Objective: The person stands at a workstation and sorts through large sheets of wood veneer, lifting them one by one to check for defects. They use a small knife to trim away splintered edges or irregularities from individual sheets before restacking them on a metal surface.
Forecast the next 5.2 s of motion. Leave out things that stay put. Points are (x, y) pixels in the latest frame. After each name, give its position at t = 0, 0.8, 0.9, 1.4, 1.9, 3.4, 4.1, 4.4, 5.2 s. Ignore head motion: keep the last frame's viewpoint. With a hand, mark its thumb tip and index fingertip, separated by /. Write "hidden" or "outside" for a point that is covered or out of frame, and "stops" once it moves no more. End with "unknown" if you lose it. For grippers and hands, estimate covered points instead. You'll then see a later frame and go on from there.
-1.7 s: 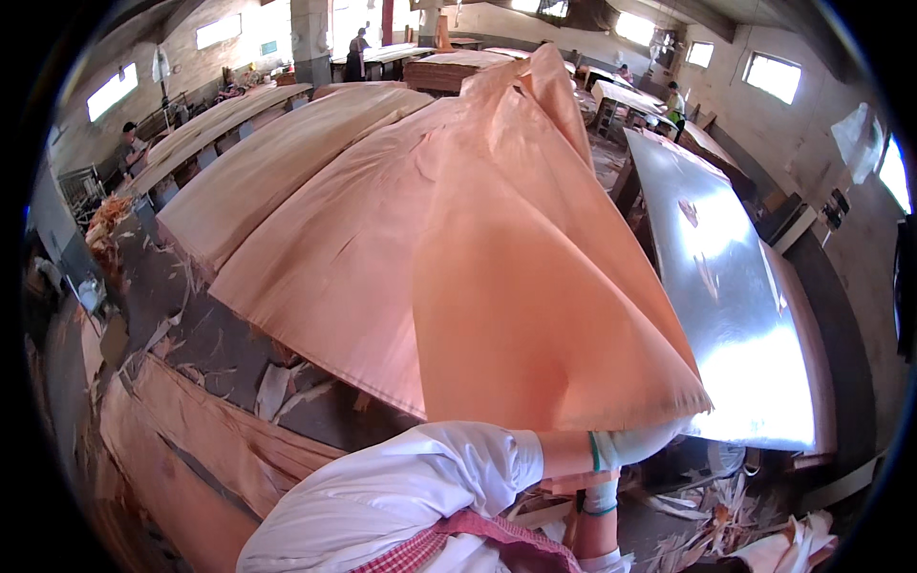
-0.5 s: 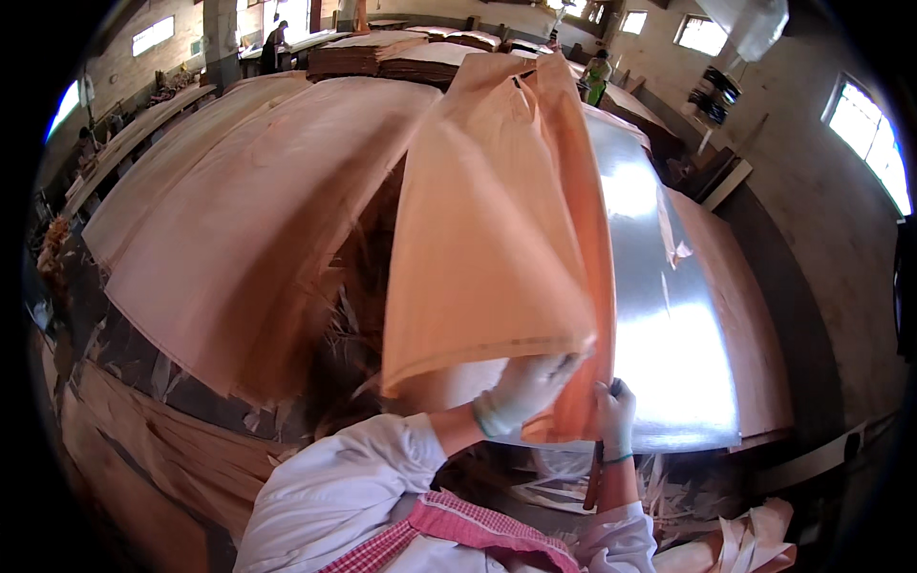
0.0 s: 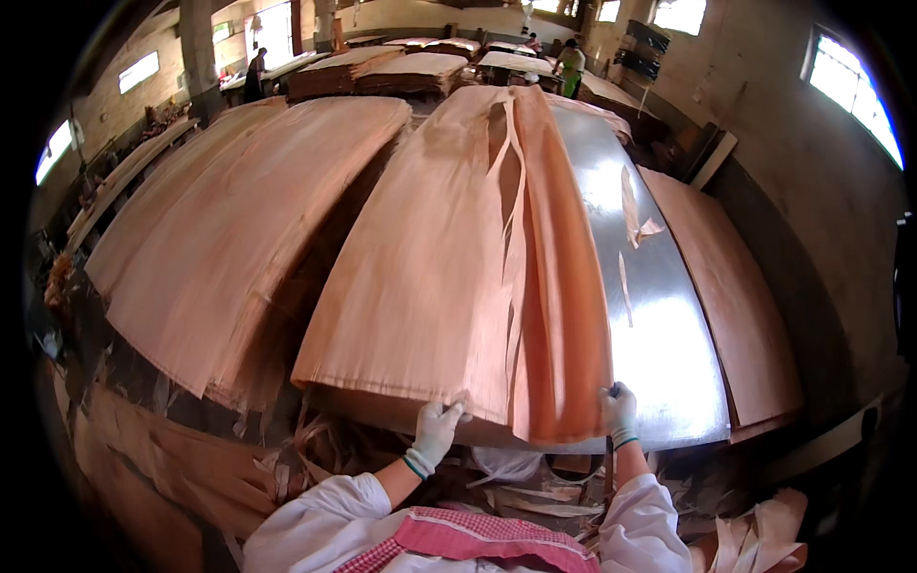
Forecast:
large veneer sheet: (466, 251) (483, 262) (486, 261) (498, 253) (504, 253) (530, 259) (505, 315) (534, 319) (534, 319)
long bamboo stick: hidden hidden hidden hidden (659, 461) (662, 287) (655, 317) stops
small dark knife: (613, 393) (650, 402) (653, 399) (654, 445) hidden hidden hidden hidden (681, 465)
left hand: (461, 403)/(468, 403) (493, 430)/(493, 427) (500, 426)/(499, 422) (506, 422)/(506, 419) (499, 427)/(498, 422) (503, 423)/(503, 421) (534, 444)/(533, 429) (500, 468)/(492, 463) (579, 479)/(585, 469)
right hand: (602, 393)/(606, 400) (642, 401)/(645, 403) (645, 397)/(648, 399) (652, 445)/(660, 445) (649, 506)/(656, 505) (669, 455)/(671, 454) (606, 458)/(603, 451) (564, 489)/(561, 484) (677, 472)/(676, 467)

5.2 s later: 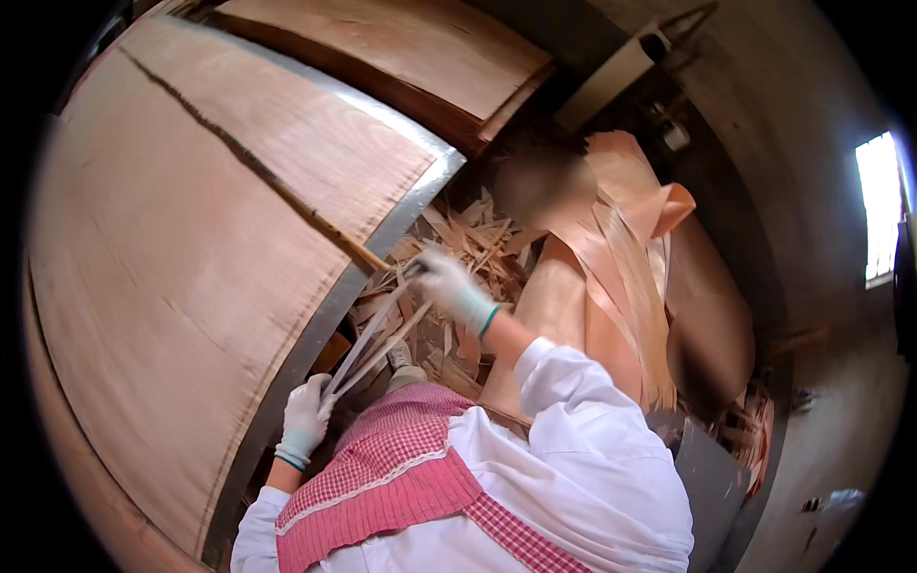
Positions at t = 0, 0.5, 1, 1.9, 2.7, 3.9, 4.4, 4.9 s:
small dark knife: (417, 268) (388, 282) (355, 299) (473, 255) (359, 332) (259, 231) (215, 276) (354, 258)
white tape strip: (370, 340) (421, 306) (336, 348) (410, 317) (281, 454) (345, 267) (263, 297) (341, 348)
left hand: (334, 397)/(327, 380) (354, 382)/(354, 379) (324, 374)/(313, 353) (349, 349)/(354, 348) (262, 526)/(262, 527) (196, 329)/(176, 321) (209, 316)/(199, 291) (191, 338)/(188, 328)
right hand: (418, 282)/(415, 275) (378, 368)/(371, 362) (345, 310)/(345, 315) (469, 264)/(465, 256) (351, 336)/(349, 333) (260, 243)/(255, 241) (208, 285)/(212, 278) (344, 267)/(341, 263)

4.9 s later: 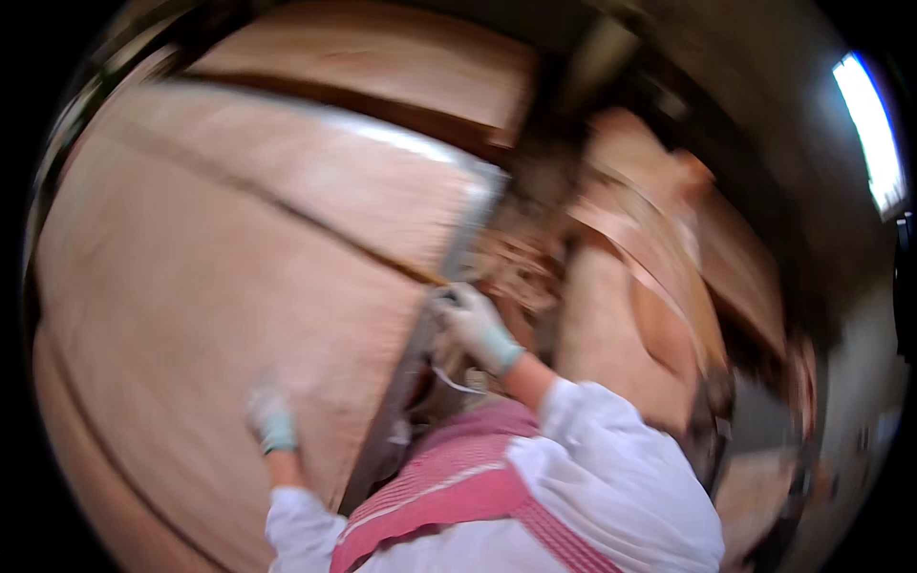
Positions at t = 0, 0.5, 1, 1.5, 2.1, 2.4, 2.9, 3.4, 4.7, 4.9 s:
small dark knife: (449, 297) (609, 362) (702, 402) (728, 380) (709, 379) (695, 379) (519, 418) (609, 464) outside (172, 571)
white tape strip: (451, 381) (574, 381) (656, 420) (700, 400) (648, 426) (610, 443) (518, 471) (524, 468) outside outside
narrow veneer strip: (666, 251) (666, 251) (666, 251) (729, 311) (707, 312) (493, 270) (193, 512) (147, 427) (203, 456) (205, 456)
left hand: (273, 396)/(267, 387) (400, 377)/(397, 354) (646, 400)/(646, 390) (656, 359)/(648, 353) (679, 270)/(676, 263) (533, 392)/(525, 386) outside (156, 544)/(151, 537) (155, 544)/(155, 535) (122, 502)/(121, 492)
right hand: (441, 307)/(436, 303) (610, 351)/(594, 359) (717, 378)/(714, 380) (743, 357)/(740, 360) (747, 429)/(755, 420) (704, 348)/(694, 345) (494, 426)/(489, 425) (619, 434)/(612, 429) outside (154, 553)/(153, 548)

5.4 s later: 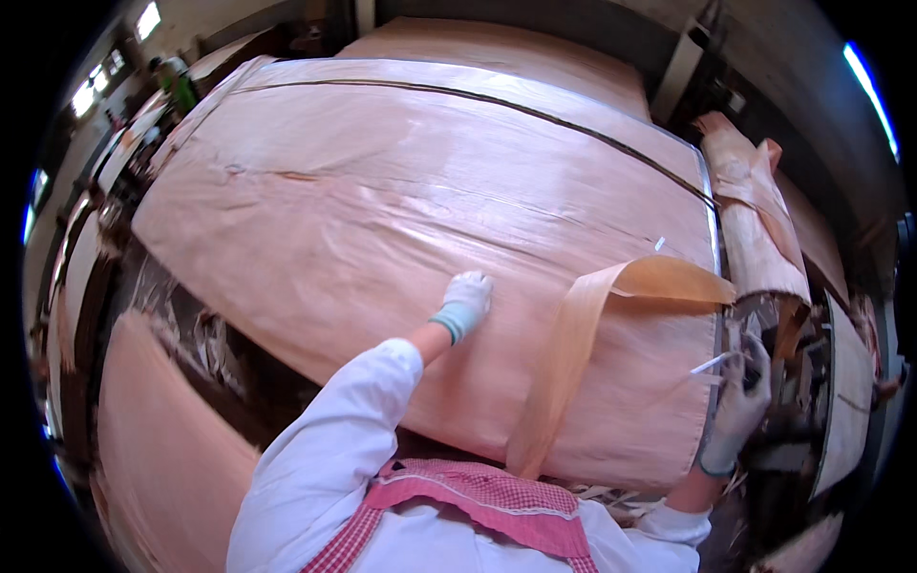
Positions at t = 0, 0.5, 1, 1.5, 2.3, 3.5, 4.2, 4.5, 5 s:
small dark knife: (748, 372) (513, 257) (536, 212) (518, 256) (402, 212) (433, 165) (278, 238) (290, 221) (317, 189)
white tape strip: (709, 365) (563, 304) (523, 215) (522, 228) (391, 193) (379, 224) (262, 265) (291, 254) (301, 222)
left hand: (487, 293)/(488, 287) (475, 209)/(474, 206) (487, 212)/(503, 204) (530, 223)/(537, 217) (376, 193)/(379, 178) (362, 186)/(361, 179) (280, 193)/(280, 187) (302, 178)/(301, 175) (296, 180)/(302, 176)
right hand: (742, 352)/(752, 334) (501, 225)/(503, 235) (518, 214)/(533, 219) (523, 229)/(522, 237) (391, 187)/(391, 194) (446, 117)/(452, 120) (287, 204)/(299, 201) (294, 195)/(296, 202) (309, 184)/(319, 195)

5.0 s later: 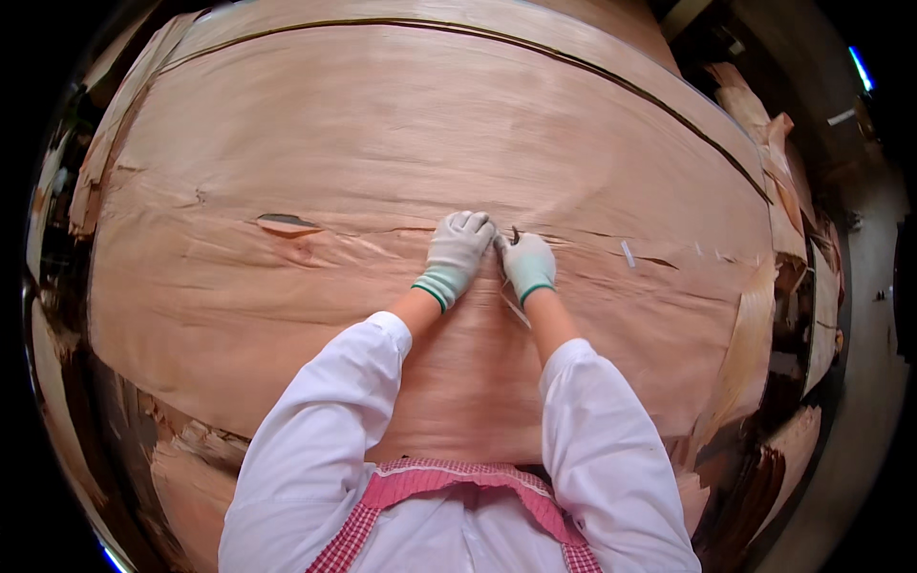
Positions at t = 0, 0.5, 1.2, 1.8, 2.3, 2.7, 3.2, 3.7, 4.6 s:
small dark knife: (516, 244) (589, 280) (606, 351) (406, 423) (345, 315) (356, 219) (430, 235) (436, 294) (180, 308)
white tape strip: (513, 305) (566, 349) (573, 410) (419, 464) (330, 267) (363, 339) (390, 337) (381, 363) (184, 366)
left hand: (484, 237)/(492, 228) (556, 244)/(560, 226) (426, 271)/(426, 246) (302, 296)/(294, 281) (300, 235)/(301, 219) (303, 234)/(311, 214) (360, 237)/(373, 222) (362, 241)/(373, 227) (137, 221)/(131, 206)
right hand: (500, 236)/(517, 251) (569, 238)/(570, 251) (605, 294)/(606, 306) (373, 401)/(375, 387) (329, 265)/(335, 273) (335, 212)/(358, 221) (401, 230)/(410, 239) (426, 224)/(432, 235) (170, 285)/(176, 286)

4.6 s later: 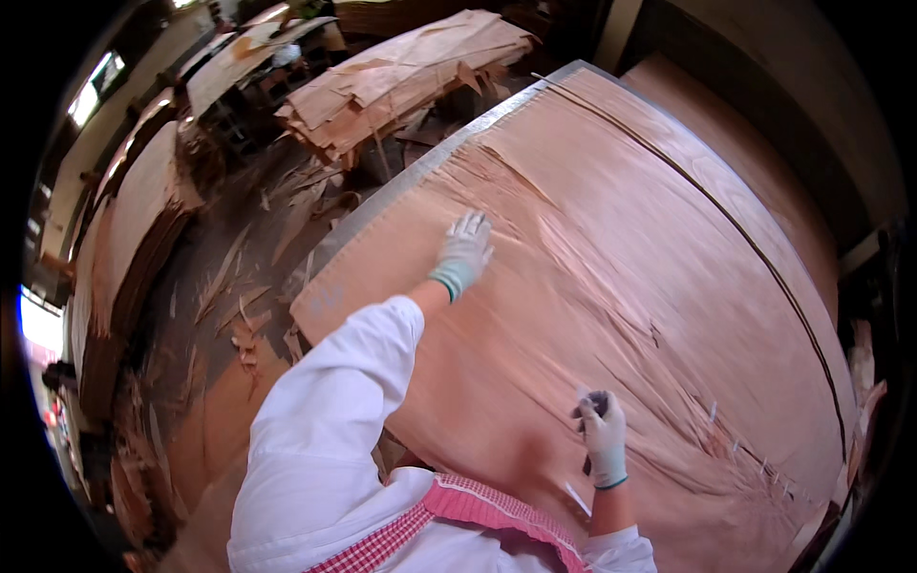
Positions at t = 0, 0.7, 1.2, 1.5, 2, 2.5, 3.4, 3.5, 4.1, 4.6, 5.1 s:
small dark knife: (593, 433) (508, 220) (549, 261) (584, 245) (547, 216) (548, 222) (540, 224) (540, 223) (540, 236) (603, 262) (654, 344)
white tape strip: (573, 491) (460, 289) (503, 323) (541, 310) (518, 245) (513, 236) (499, 224) (498, 223) (499, 241) (575, 284) (632, 327)
left hand: (492, 244)/(489, 217) (481, 212)/(485, 201) (522, 253)/(529, 242) (527, 255)/(530, 247) (518, 183)/(520, 165) (518, 188)/(526, 182) (520, 187)/(532, 179) (520, 188)/(532, 180) (531, 198)/(532, 185) (569, 255)/(585, 237) (551, 264)/(569, 248)
right hand: (585, 399)/(587, 401) (504, 218)/(509, 227) (536, 254)/(545, 268) (568, 242)/(576, 248) (543, 179)/(542, 189) (539, 195)/(535, 201) (537, 193)/(534, 202) (537, 193)/(534, 201) (534, 211)/(543, 221) (588, 253)/(599, 265) (685, 307)/(681, 313)

